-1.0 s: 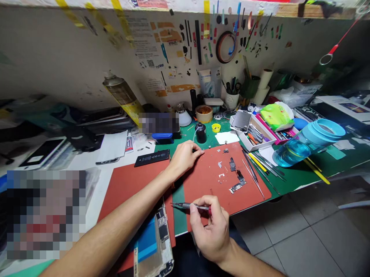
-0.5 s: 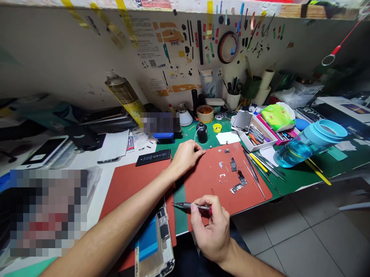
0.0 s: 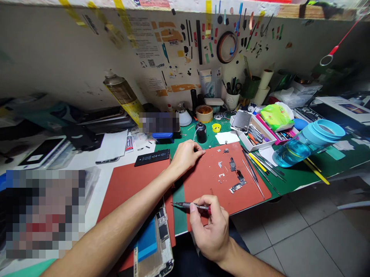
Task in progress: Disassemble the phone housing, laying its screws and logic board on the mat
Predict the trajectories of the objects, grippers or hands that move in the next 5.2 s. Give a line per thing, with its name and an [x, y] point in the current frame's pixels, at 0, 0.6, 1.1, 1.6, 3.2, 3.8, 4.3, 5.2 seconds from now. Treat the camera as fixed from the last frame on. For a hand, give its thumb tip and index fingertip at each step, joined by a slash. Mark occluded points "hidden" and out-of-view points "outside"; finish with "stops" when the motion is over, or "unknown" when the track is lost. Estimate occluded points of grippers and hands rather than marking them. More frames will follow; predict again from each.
opened phone housing with blue tape: [153, 244] [153, 244] [153, 244] [148, 246] outside outside outside outside
precision screwdriver with red cap: [192, 206] [193, 205] [191, 190] [183, 193] hidden hidden hidden [184, 203]
phone logic board: [162, 225] [162, 225] [162, 225] [160, 229] hidden hidden hidden outside
left hand: [204, 150]/[201, 154] [197, 148]/[199, 152] [89, 255]/[93, 257] outside outside unknown
right hand: [194, 208]/[195, 207] [195, 207]/[195, 207] [188, 199]/[189, 206] [170, 206]/[173, 209] unknown

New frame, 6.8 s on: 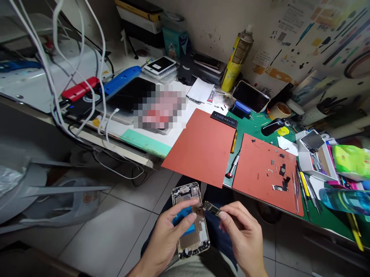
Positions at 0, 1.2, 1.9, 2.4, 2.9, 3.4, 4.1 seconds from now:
opened phone housing with blue tape: [190, 220] [185, 223] [186, 224] [190, 223] [194, 222] [194, 222] [191, 228]
phone logic board: [212, 209] [198, 229] [198, 227] [243, 205] [256, 164] [251, 165] [251, 165]
left hand: [194, 209]/[196, 203] [191, 215]/[193, 220] [192, 214]/[192, 220] unknown
right hand: [221, 214]/[217, 215] [216, 238]/[207, 241] [219, 239]/[208, 231] [251, 213]/[248, 207] [257, 166]/[253, 169] [217, 207]/[214, 209] [205, 212]/[198, 218]

